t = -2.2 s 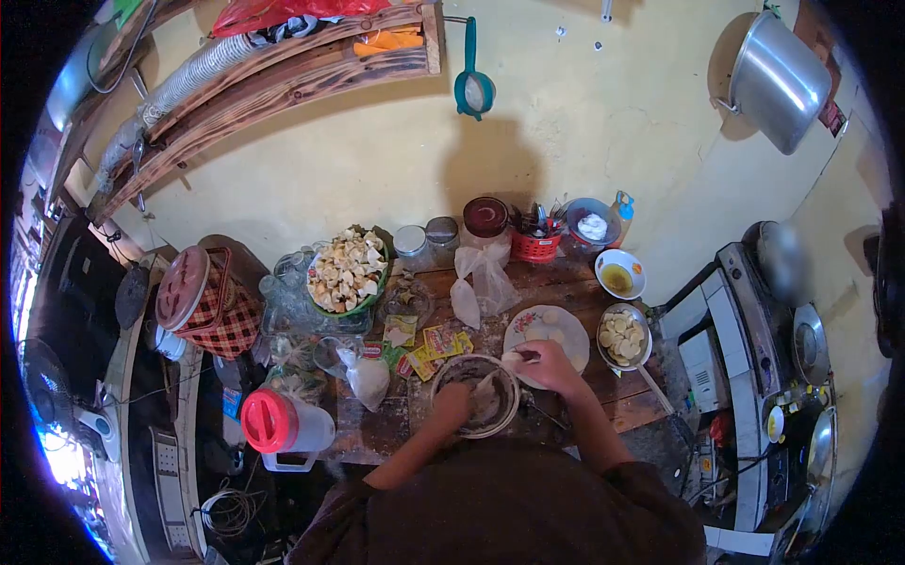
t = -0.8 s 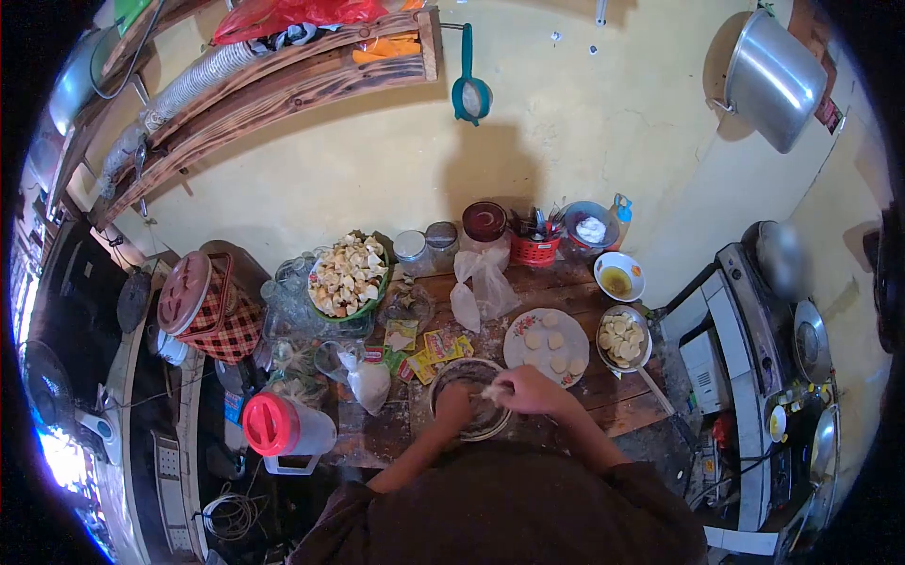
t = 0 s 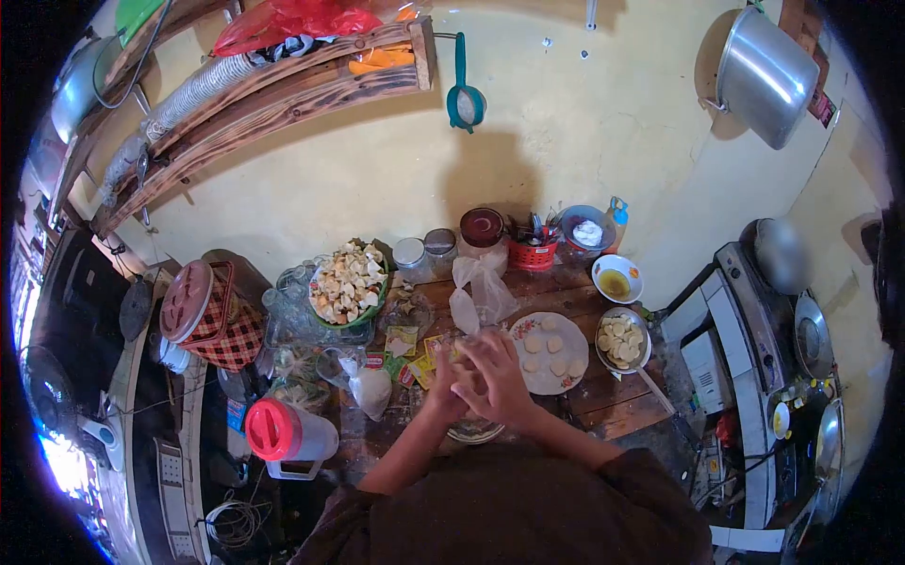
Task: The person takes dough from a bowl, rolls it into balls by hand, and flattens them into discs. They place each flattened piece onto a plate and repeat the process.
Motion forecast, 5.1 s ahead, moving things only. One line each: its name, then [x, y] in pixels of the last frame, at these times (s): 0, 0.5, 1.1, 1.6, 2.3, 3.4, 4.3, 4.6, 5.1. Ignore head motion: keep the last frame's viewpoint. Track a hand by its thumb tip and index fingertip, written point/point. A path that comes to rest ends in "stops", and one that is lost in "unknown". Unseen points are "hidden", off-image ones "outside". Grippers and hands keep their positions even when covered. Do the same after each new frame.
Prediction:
small dough piece: [464, 373] hidden hidden [486, 403] [501, 392] [503, 394] [457, 366] [462, 366] [469, 370]
left hand: [438, 347]/[472, 345] [436, 348]/[491, 339] [427, 342]/[479, 324] [420, 378]/[473, 311] [405, 366]/[464, 308] [496, 404]/[494, 388] [455, 378]/[452, 355] [456, 374]/[454, 355] [464, 378]/[463, 364]
right hand: [459, 389]/[460, 353] [437, 391]/[460, 320] [458, 403]/[484, 309] [495, 450]/[514, 318] [578, 392]/[519, 296] [578, 330]/[498, 309] [486, 362]/[463, 342] [472, 375]/[471, 363] [477, 369]/[475, 362]

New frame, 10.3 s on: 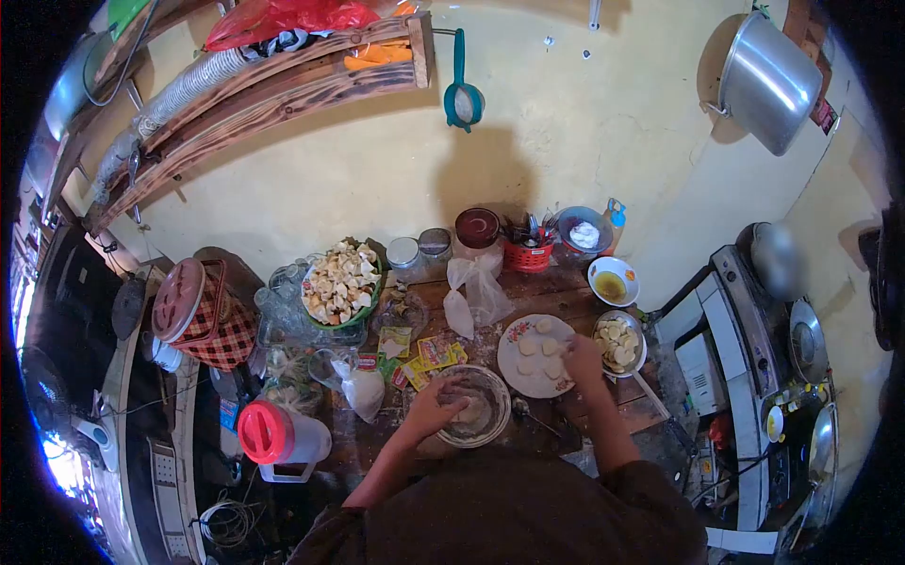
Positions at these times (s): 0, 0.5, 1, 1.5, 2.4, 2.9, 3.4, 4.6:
left hand: [468, 402]/[459, 379] [463, 407]/[457, 388] [464, 408]/[458, 389] [445, 403]/[441, 384] [464, 412]/[460, 401] [460, 413]/[460, 403] [463, 412]/[462, 403] [425, 360]/[473, 343]
right hand: [560, 353]/[565, 346] [570, 340]/[572, 337] [571, 325]/[572, 325] [478, 402]/[474, 389] [479, 403]/[479, 396] [466, 413]/[471, 396] [477, 408]/[479, 405] [444, 415]/[468, 349]

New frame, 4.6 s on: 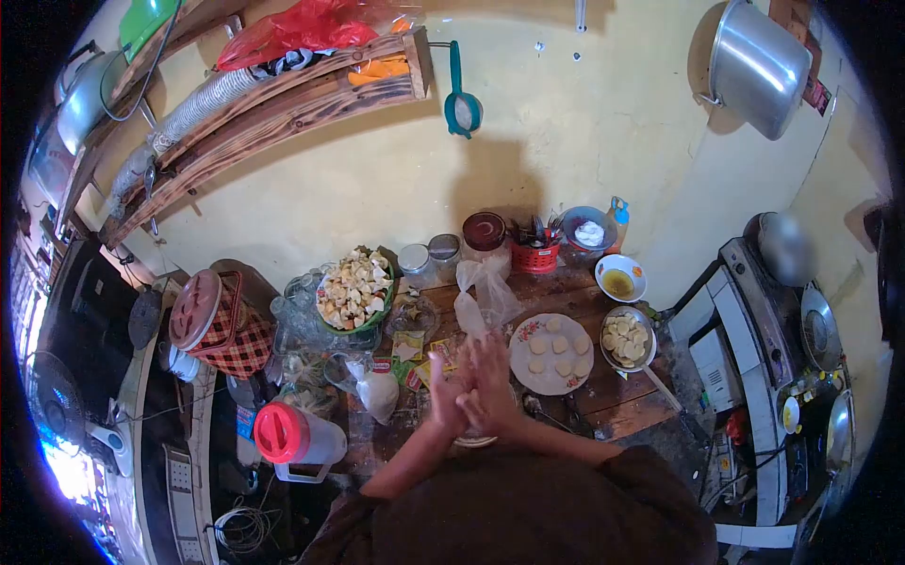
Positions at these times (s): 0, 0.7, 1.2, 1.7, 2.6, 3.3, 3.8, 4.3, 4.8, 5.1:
small dough piece: hidden hidden hidden [469, 399] [501, 391] [478, 380] [475, 388] [477, 383] [479, 366] [468, 372]
left hand: [433, 353]/[480, 338] [424, 359]/[459, 335] [425, 363]/[460, 331] [407, 362]/[452, 324] [499, 405]/[498, 384] [470, 383]/[469, 369] [467, 382]/[469, 373] [469, 387]/[470, 373] [463, 377]/[463, 362] [460, 379]/[460, 361]
right hand: [451, 405]/[474, 341] [445, 434]/[455, 346] [483, 449]/[484, 341] [490, 428]/[487, 332] [559, 353]/[514, 315] [484, 383]/[482, 375] [484, 378]/[481, 375] [481, 386]/[478, 375] [486, 375]/[493, 343] [484, 378]/[491, 342]

